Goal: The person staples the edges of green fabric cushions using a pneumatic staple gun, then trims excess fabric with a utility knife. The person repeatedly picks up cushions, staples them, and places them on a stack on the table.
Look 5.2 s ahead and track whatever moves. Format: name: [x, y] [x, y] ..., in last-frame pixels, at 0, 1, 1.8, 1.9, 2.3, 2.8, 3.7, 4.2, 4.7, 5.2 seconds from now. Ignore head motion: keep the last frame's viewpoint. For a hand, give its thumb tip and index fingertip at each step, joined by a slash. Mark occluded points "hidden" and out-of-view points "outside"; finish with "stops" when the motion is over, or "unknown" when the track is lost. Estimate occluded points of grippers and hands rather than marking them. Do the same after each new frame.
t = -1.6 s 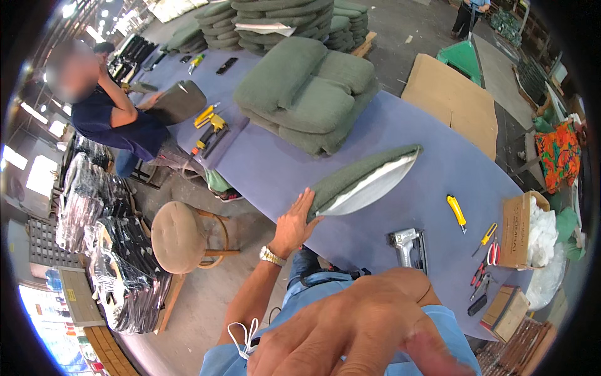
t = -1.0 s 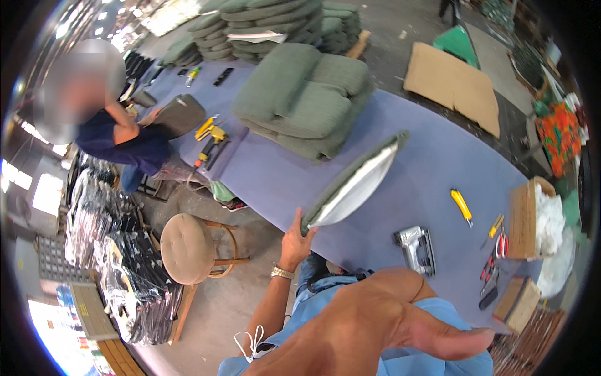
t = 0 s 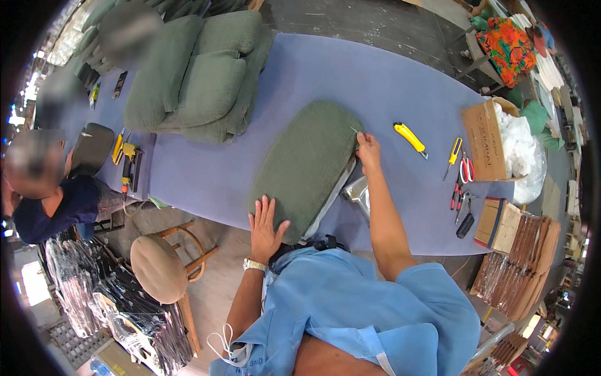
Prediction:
green fabric cushion with white lining: [305, 169] [283, 148] [239, 143] stops
silver pneumatic staple gun: [358, 193] [358, 193] [359, 198] [371, 207] [381, 199] [395, 181] stops
left hand: [291, 224]/[273, 199] [286, 242]/[282, 228] unknown
right hand: [359, 132]/[358, 135] [234, 197]/[231, 192] [369, 160]/[371, 151] [380, 159]/[384, 151] [395, 165]/[403, 156] [352, 156]/[360, 147] [333, 165]/[347, 152] [322, 132]/[332, 132] [318, 134]/[322, 133] [328, 139]/[331, 137]

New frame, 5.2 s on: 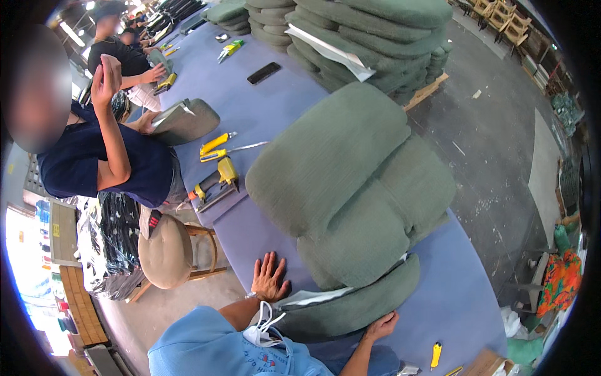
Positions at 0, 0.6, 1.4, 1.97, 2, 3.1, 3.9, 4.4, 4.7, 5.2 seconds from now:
green fabric cushion with white lining: [355, 306] [342, 303] [338, 338] [341, 358] [341, 358] [341, 343] stops
yellow utility knife: [436, 355] [436, 355] [436, 355] [436, 355] [436, 355] [447, 364] [403, 354] [392, 346] [384, 340] [381, 342]
left hand: [289, 281]/[283, 258] [304, 279]/[307, 263] [320, 326]/[334, 317] [334, 353]/[341, 331] [342, 352]/[352, 334] [363, 312]/[365, 296] [375, 309]/[367, 301] [372, 298]/[363, 300] stops
right hand: [392, 313]/[394, 309] [393, 299]/[394, 293] [360, 325]/[365, 309] [352, 355]/[360, 346] [353, 358]/[362, 349] [445, 347]/[450, 341] [408, 341]/[411, 321] [392, 326]/[395, 313] [379, 318]/[388, 308] [380, 316]/[384, 311]

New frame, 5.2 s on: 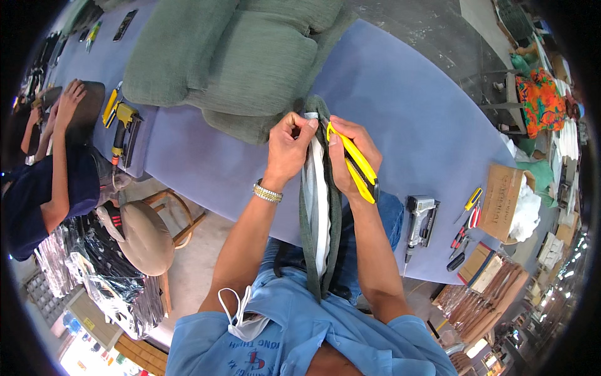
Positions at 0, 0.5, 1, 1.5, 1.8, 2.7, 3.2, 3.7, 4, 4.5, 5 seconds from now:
yellow utility knife: [354, 163] [353, 172] [354, 205] [358, 199] [358, 206] [358, 227] [356, 245] [357, 245] [356, 249] [350, 295] [339, 296]
strip of green fabric: hidden hidden hidden hidden hidden hidden [316, 172] [329, 151] [321, 171] [318, 198] [325, 185]
left hand: [315, 120]/[309, 131] [311, 122]/[305, 133] [309, 123]/[302, 134] [327, 135]/[307, 142] [324, 135]/[305, 138] [312, 117]/[303, 133] [305, 142]/[299, 160] [336, 173]/[317, 178] [328, 160]/[317, 176] [326, 153]/[322, 170] [311, 239]/[306, 236]
right hand: [334, 136]/[335, 126] [333, 146]/[334, 138] [336, 179]/[337, 168] [338, 171]/[340, 160] unknown

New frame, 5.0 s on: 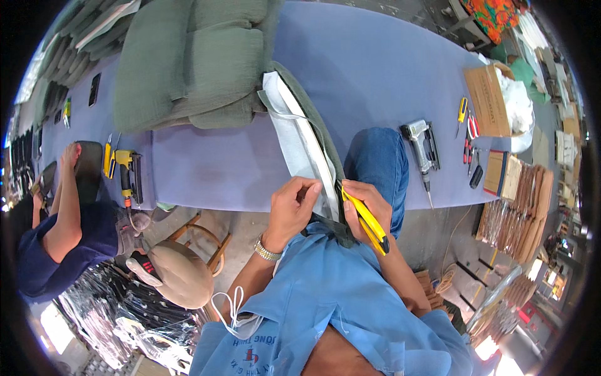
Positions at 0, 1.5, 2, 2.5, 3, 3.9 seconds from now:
green fabric cushion with white lining: [308, 150] [307, 150] [309, 150] [309, 153] [308, 150] [330, 135]
yellow utility knife: [366, 221] [377, 250] [374, 252] [376, 264] [445, 148] [437, 112]
strip of green fabric: [312, 132] [324, 132] [323, 139] [322, 135] [253, 154] [278, 144]
left hand: [320, 183]/[316, 185] [341, 197]/[329, 204] [335, 204]/[323, 213] [320, 189]/[318, 197] [232, 210]/[233, 216] [280, 164]/[275, 153]
right hand: [348, 200]/[347, 190] [359, 232]/[357, 222] [359, 232]/[357, 223] [359, 245]/[358, 237] [438, 152]/[445, 148] [349, 147]/[352, 104]

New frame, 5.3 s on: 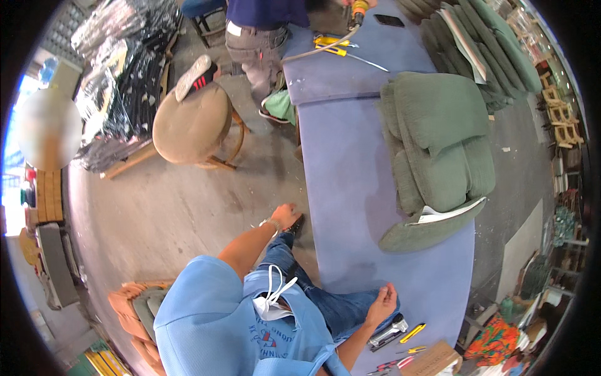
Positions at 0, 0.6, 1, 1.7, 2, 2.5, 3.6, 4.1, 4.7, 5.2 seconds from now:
green fabric cushion with white lining: [434, 227] [434, 227] [434, 227] [436, 225] [445, 239] [374, 260] [368, 283] [385, 286] [383, 282] [382, 282]
left hand: [298, 214]/[293, 209] [445, 305]/[449, 293] unknown
right hand: [384, 289]/[388, 284] [395, 297]/[397, 292] [395, 299]/[397, 293] [399, 305]/[400, 300] [400, 303]/[401, 297] [406, 303]/[401, 296] [408, 312]/[396, 315] [433, 375]/[440, 369] unknown

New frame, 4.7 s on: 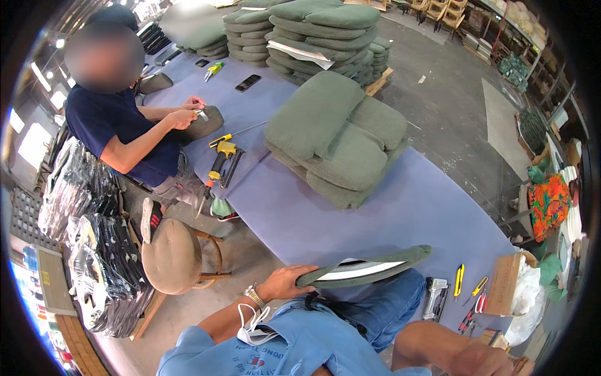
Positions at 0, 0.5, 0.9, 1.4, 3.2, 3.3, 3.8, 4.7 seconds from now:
green fabric cushion with white lining: [364, 270] [366, 270] [363, 276] [368, 284] [354, 266] [354, 268] [347, 264] [342, 243]
left hand: [313, 291]/[317, 267] [313, 294]/[314, 269] [312, 303]/[315, 278] [309, 318]/[319, 290] [298, 233]/[294, 222] [293, 232]/[290, 219] [286, 240]/[285, 224] [304, 324]/[302, 325]

